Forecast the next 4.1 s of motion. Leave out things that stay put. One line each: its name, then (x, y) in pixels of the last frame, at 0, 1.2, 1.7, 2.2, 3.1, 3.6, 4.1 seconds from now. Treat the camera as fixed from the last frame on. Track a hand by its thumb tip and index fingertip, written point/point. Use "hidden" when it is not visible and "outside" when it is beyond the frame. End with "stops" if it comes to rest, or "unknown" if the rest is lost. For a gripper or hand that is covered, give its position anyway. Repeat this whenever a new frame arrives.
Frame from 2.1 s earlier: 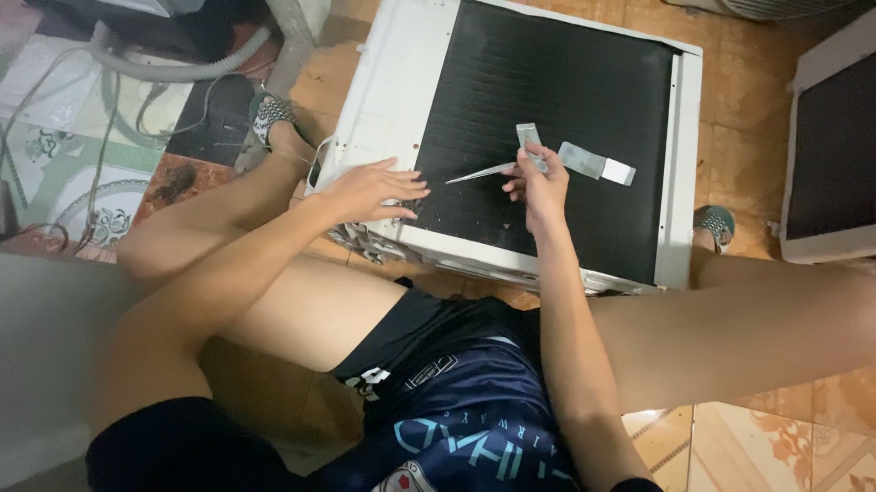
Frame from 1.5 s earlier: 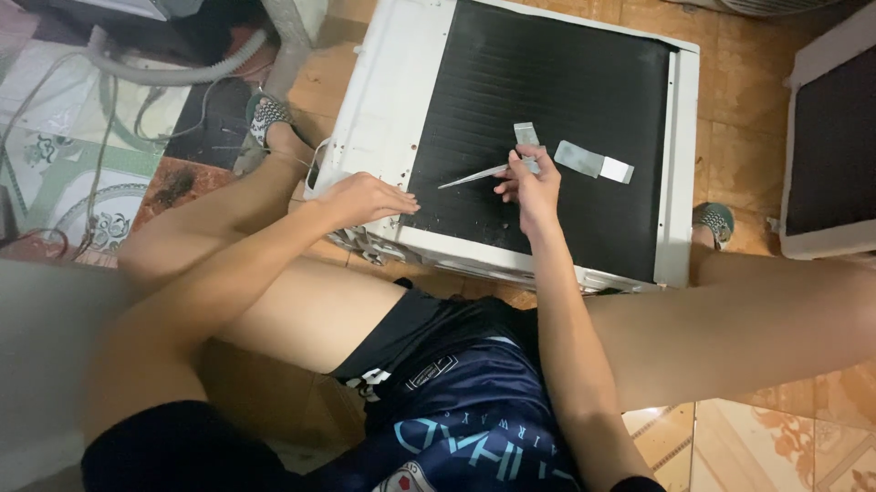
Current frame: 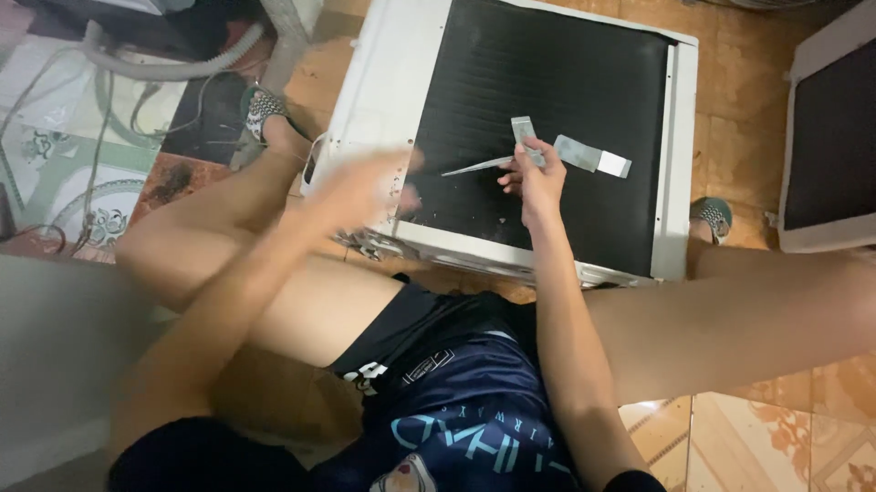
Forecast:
left hand: (404, 192)/(410, 159) (397, 200)/(401, 165) (410, 218)/(414, 179) (401, 220)/(397, 178) (393, 183)/(399, 178) (412, 244)/(411, 178) (389, 202)/(392, 171)

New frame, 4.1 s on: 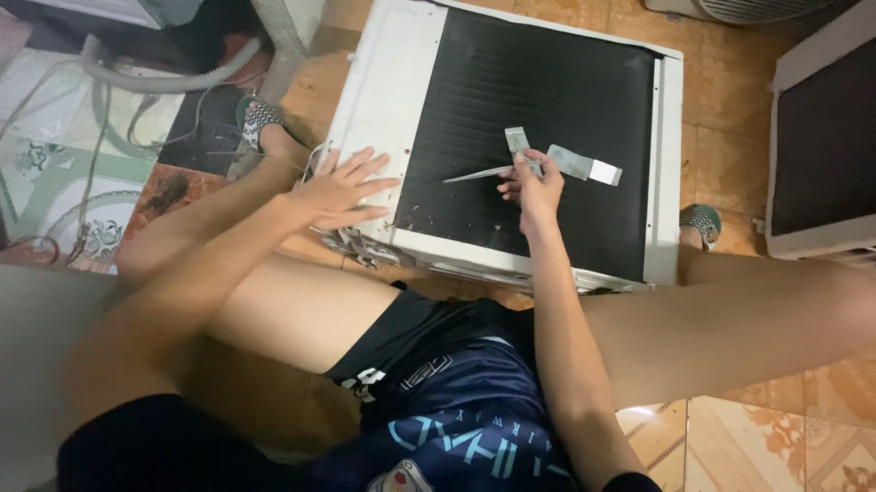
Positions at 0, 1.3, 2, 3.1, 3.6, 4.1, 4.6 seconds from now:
metal tweezers: (490, 172) (492, 169) (491, 167) (472, 186) (465, 194) (459, 195) (454, 194)
left hand: (388, 210)/(391, 181) (411, 210)/(402, 164) (412, 208)/(407, 168) (418, 186)/(412, 156) (410, 175)/(404, 157) stops
right hand: (521, 156)/(527, 153) (521, 155)/(527, 151) (521, 151)/(528, 149) (490, 160)/(494, 149) (477, 169)/(482, 155) (470, 173)/(477, 157) (470, 172)/(477, 164)

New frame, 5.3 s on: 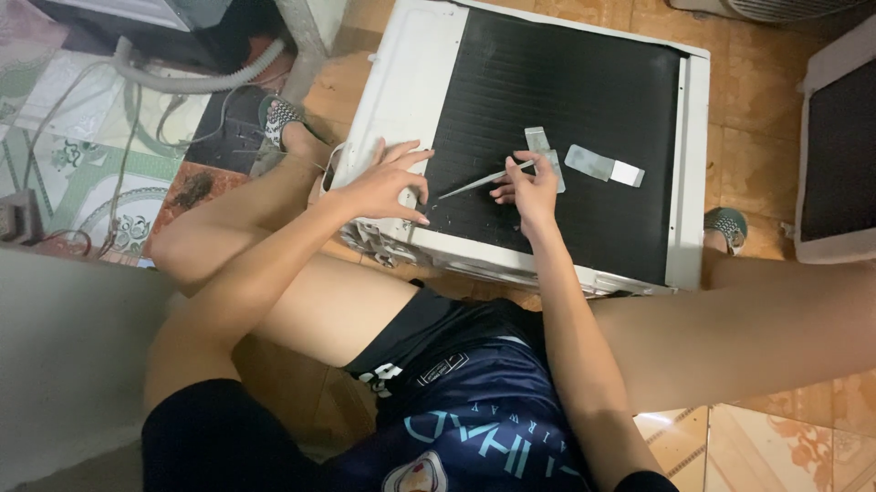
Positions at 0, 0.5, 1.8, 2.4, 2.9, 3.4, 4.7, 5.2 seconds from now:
metal tweezers: (486, 179) (487, 179) (491, 178) (501, 175) (502, 174) (504, 173) (502, 173) (522, 170)
left hand: (425, 226)/(422, 204) (431, 219)/(427, 212) (360, 133)/(339, 119) (428, 265)/(450, 216) (426, 261)/(443, 211) (426, 260)/(435, 215) (433, 203)/(428, 199) (438, 216)/(437, 211)
right hand: (512, 160)/(517, 156) (511, 160)/(519, 155) (515, 159)/(521, 155) (529, 157)/(535, 153) (530, 156)/(536, 152) (531, 155)/(537, 151) (530, 156)/(536, 152) (553, 153)/(561, 146)

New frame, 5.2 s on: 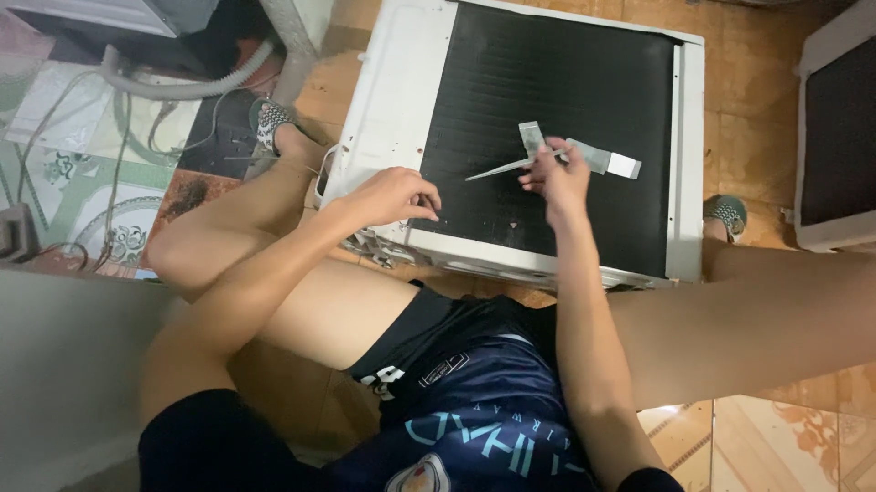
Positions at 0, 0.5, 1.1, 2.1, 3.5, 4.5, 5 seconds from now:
metal tweezers: (515, 165) (547, 188) (547, 191) (546, 188) (642, 151) (777, 100) (678, 113)
left hand: (431, 217)/(430, 212) (434, 228)/(437, 218) (435, 222)/(432, 223) (336, 95)/(322, 60) (504, 222)/(500, 218) (536, 177)/(537, 173) (437, 15)/(456, 8)
right hand: (544, 147)/(553, 139) (568, 158)/(579, 146) (570, 159)/(580, 146) (564, 161)/(574, 147) (649, 130)/(644, 126) (820, 91)/(792, 93) (698, 113)/(696, 108)

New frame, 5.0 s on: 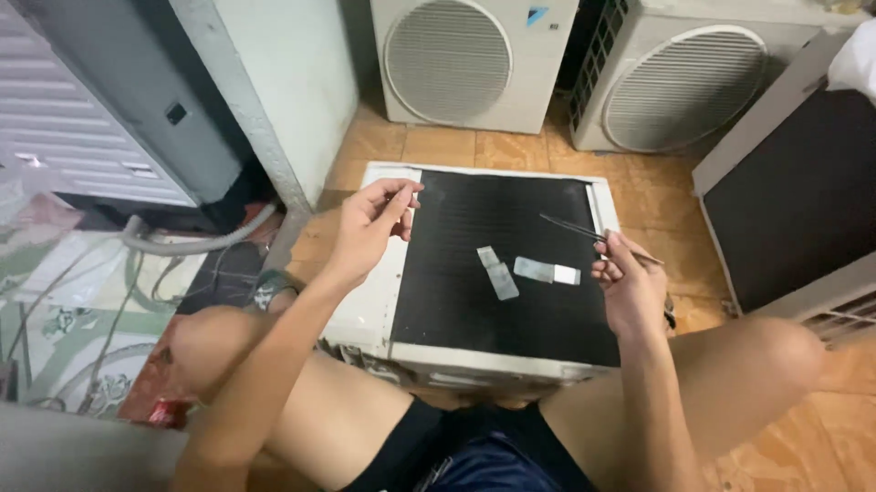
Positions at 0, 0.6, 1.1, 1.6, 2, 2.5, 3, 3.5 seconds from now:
metal tweezers: (600, 238) (591, 245) (608, 232) (533, 226) (491, 230) (488, 231) stops
left hand: (407, 189)/(420, 184) (407, 157)/(414, 148) (85, 143)/(60, 173) (503, 227)/(505, 201) (486, 207)/(487, 190) (483, 208)/(482, 196) (485, 210)/(485, 199) (483, 202)/(479, 185)
right hand: (613, 237)/(612, 234) (605, 244)/(600, 241) (605, 246)/(621, 219) (538, 262)/(539, 238) (506, 270)/(504, 261) (509, 276)/(498, 273) (508, 272)/(494, 282) (490, 283)/(487, 281)

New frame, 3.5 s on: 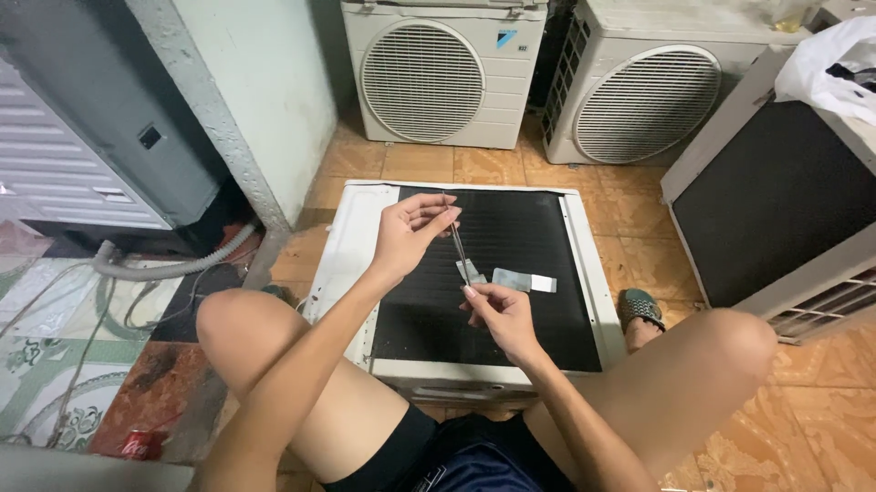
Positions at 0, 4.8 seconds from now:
left hand: (456, 213)/(452, 197) (229, 424)/(258, 411)

